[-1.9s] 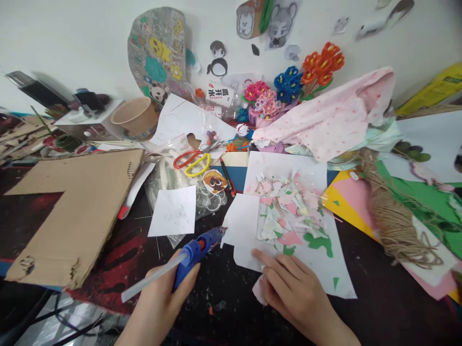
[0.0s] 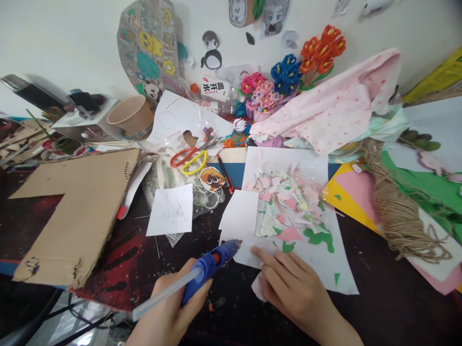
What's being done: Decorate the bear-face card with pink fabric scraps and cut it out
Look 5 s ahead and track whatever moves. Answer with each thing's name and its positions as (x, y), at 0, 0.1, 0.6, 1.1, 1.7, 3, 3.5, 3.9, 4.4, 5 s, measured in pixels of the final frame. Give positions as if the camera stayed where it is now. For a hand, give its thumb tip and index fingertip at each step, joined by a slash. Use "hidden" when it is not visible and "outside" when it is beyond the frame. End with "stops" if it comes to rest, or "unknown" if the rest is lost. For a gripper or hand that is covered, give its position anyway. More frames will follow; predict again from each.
blue hot glue gun: (208, 266) (208, 267) (215, 259) (208, 249) (207, 245) (218, 229) (211, 230) (207, 242) (199, 246) (191, 249)
left hand: (209, 279)/(203, 293) (207, 280)/(202, 292) (213, 273)/(207, 287) (208, 258)/(200, 268) (209, 259)/(202, 271) (222, 241)/(218, 246) (216, 243)/(210, 256) (208, 249)/(203, 260) (199, 255)/(189, 274) (198, 256)/(194, 262)

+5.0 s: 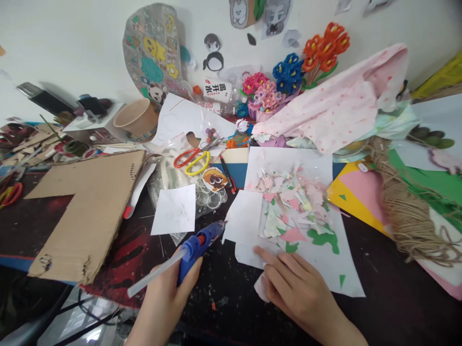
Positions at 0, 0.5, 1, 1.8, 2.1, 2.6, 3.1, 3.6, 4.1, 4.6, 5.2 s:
blue hot glue gun: (195, 248) (155, 260) (167, 238) (159, 241) stops
small pink dotted fabric scrap: (261, 286) (261, 290) (312, 312) (237, 258) (239, 241) (242, 236) (244, 277) (255, 262) (244, 231) (241, 244) (241, 224)
left hand: (201, 255)/(197, 261) (163, 267)/(164, 262) (172, 252)/(159, 230) (222, 256)/(230, 255) (228, 228)/(224, 231) (226, 228)/(224, 237) (229, 280)/(227, 260) (250, 271)/(251, 276) (249, 238)/(242, 238) (229, 238)/(219, 252) (226, 221)/(224, 227)
right hand: (268, 272)/(267, 277) (272, 276)/(268, 284) (318, 280)/(322, 289) (255, 268)/(257, 222) (255, 236)/(261, 229) (251, 237)/(262, 238) (260, 273)/(263, 277) (259, 272)/(256, 249) (253, 236)/(254, 236) (249, 234)/(250, 239) (246, 211)/(249, 215)

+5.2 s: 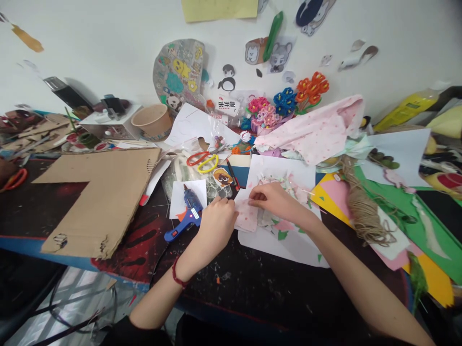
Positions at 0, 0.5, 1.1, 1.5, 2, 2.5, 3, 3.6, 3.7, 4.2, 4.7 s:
white bear-face card: (241, 192) (242, 200) (244, 207) (245, 212) (255, 211) (275, 233) (281, 225) (246, 216) (246, 215) (242, 212) (242, 212)
small pink dotted fabric scrap: (245, 212) (246, 210) (245, 208) (245, 206) (254, 204) (275, 202) (257, 209) (245, 214) (245, 211) (241, 206) (241, 206)
left hand: (233, 210)/(231, 215) (228, 211)/(228, 211) (235, 230)/(236, 226) (236, 230)/(232, 234) (241, 218)/(240, 219) (265, 204)/(267, 175) (274, 198)/(271, 174) (230, 232)/(237, 218) (232, 227)/(238, 210) (234, 248)/(237, 234) (236, 245)/(235, 231)
right hand: (249, 202)/(251, 206) (252, 197)/(250, 191) (258, 236)/(251, 228) (256, 233)/(255, 237) (268, 224)/(262, 224) (299, 212)/(296, 210) (303, 209)/(297, 206) (265, 239)/(256, 219) (255, 236)/(248, 213) (237, 237)/(233, 210) (237, 242)/(234, 213)

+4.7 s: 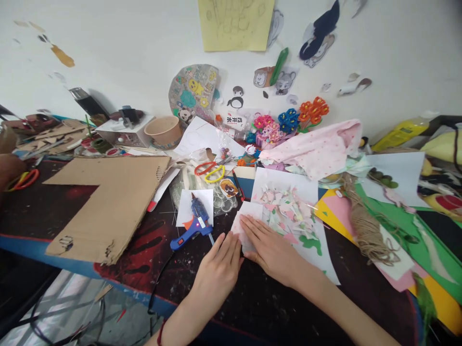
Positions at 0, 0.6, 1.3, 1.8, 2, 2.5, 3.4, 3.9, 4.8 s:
white bear-face card: (247, 223) (247, 223) (254, 225) (277, 244) (303, 225) (356, 153) (340, 136) (354, 142) (350, 143)
small pink dotted fabric scrap: (246, 215) (246, 215) (255, 218) (279, 243) hidden hidden hidden hidden hidden
left hand: (243, 256)/(242, 241) (242, 256)/(242, 241) (244, 240)/(248, 229) (256, 264)/(272, 255) (291, 232)/(290, 230) (393, 156)/(364, 150) (364, 101)/(334, 128) (395, 120)/(341, 134) (373, 109)/(321, 139)
right hand: (243, 253)/(240, 224) (245, 275)/(242, 240) (259, 252)/(249, 234) (297, 236)/(279, 234) (311, 242)/(304, 243) (366, 189)/(349, 190) (375, 114)/(355, 140) (373, 119)/(357, 128) (370, 125)/(352, 142)

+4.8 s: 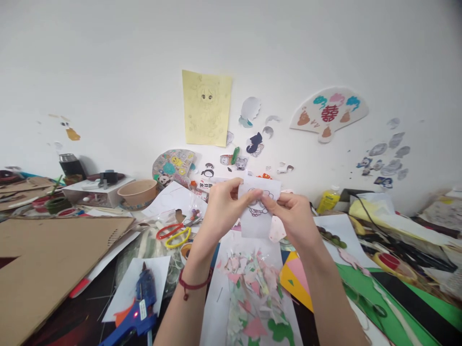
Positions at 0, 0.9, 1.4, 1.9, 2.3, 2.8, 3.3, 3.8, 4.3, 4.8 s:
blue hot glue gun: (142, 306) (142, 306) (142, 306) (142, 306) (142, 306) (142, 306) (141, 307) (133, 315) (104, 330) outside
white bear-face card: (260, 206) (258, 199) (259, 199) (258, 202) (252, 213) (210, 308) (208, 330) (209, 324) (209, 324) (200, 334)
white paper square with faint sketch: (136, 287) (136, 287) (136, 287) (136, 287) (136, 287) (136, 287) (136, 287) (133, 289) (144, 295) (138, 294)
left hand: (260, 187)/(244, 202) (263, 189)/(250, 201) (264, 190)/(255, 197) (263, 189)/(256, 200) (256, 209)/(243, 217) (196, 306)/(195, 309) (127, 339)/(126, 313) outside/(119, 313) outside/(99, 325) outside
right hand: (264, 195)/(264, 206) (265, 193)/(261, 191) (261, 199)/(258, 193) (259, 198)/(258, 194) (252, 215)/(250, 207) (211, 301)/(210, 288) (212, 304)/(217, 287) (159, 301)/(159, 308) (160, 303)/(157, 313) (197, 320)/(198, 313)

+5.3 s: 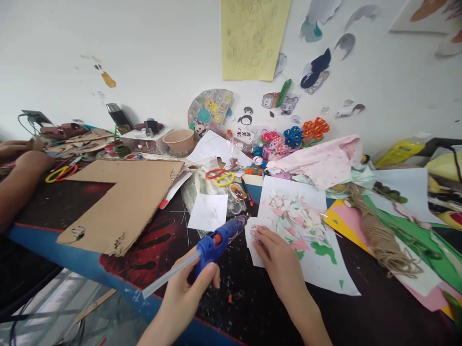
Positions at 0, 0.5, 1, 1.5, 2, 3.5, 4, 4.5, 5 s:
blue hot glue gun: (215, 245) (200, 229) (201, 234) (207, 227) (210, 222) stops
white bear-face card: (256, 240) (253, 234) stops
left hand: (214, 257)/(215, 285) (203, 244)/(205, 243) (202, 249)/(204, 255) (204, 241)/(201, 224) (209, 234)/(204, 219) stops
right hand: (258, 240)/(252, 233) (246, 254)/(249, 229) (241, 257)/(252, 228) (236, 254)/(252, 224) (241, 250)/(255, 227) (242, 247)/(256, 221) (240, 248)/(249, 220) (241, 247)/(257, 221) (245, 243)/(266, 220)

